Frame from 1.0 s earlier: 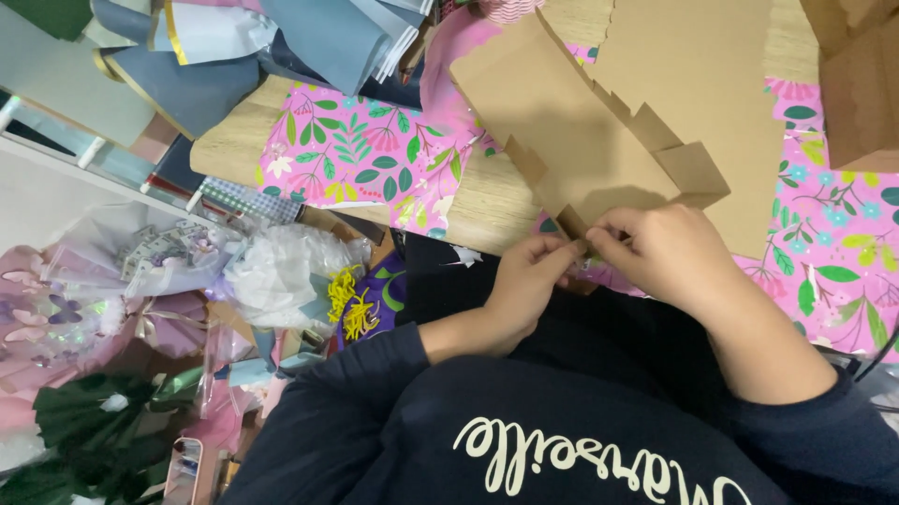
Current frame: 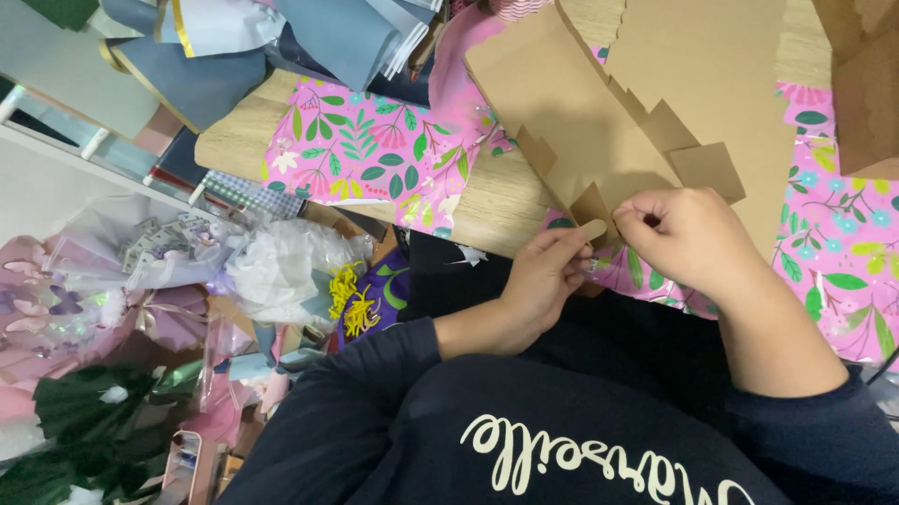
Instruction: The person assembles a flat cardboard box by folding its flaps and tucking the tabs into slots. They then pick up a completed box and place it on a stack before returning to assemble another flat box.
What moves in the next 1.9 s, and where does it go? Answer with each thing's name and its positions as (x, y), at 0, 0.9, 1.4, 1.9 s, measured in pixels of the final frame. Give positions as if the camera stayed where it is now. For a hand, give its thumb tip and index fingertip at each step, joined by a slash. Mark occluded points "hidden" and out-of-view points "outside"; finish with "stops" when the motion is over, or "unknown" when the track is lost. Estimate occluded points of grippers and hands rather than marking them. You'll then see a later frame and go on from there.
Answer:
left hand: (581, 232)/(582, 240) (585, 239)/(586, 250) (589, 239)/(579, 248) (591, 253)/(605, 219)
right hand: (626, 213)/(629, 243) (615, 231)/(623, 249) (604, 235)/(603, 248) (602, 243)/(600, 253)

